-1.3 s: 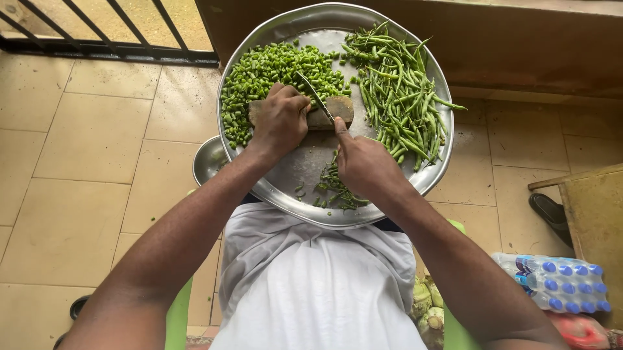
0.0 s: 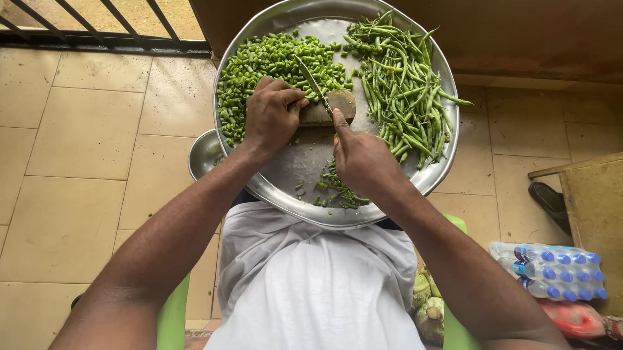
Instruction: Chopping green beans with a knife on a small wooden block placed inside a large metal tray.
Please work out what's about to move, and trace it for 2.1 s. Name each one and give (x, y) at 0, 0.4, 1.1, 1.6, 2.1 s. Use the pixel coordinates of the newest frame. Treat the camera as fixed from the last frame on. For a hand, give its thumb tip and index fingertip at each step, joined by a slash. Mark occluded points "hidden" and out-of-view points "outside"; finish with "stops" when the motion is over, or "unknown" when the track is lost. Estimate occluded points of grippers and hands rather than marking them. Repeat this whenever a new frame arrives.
right hand: (336, 142)/(339, 108) (326, 155)/(329, 117) (326, 149)/(327, 116) (326, 148)/(330, 114) (332, 146)/(336, 113)

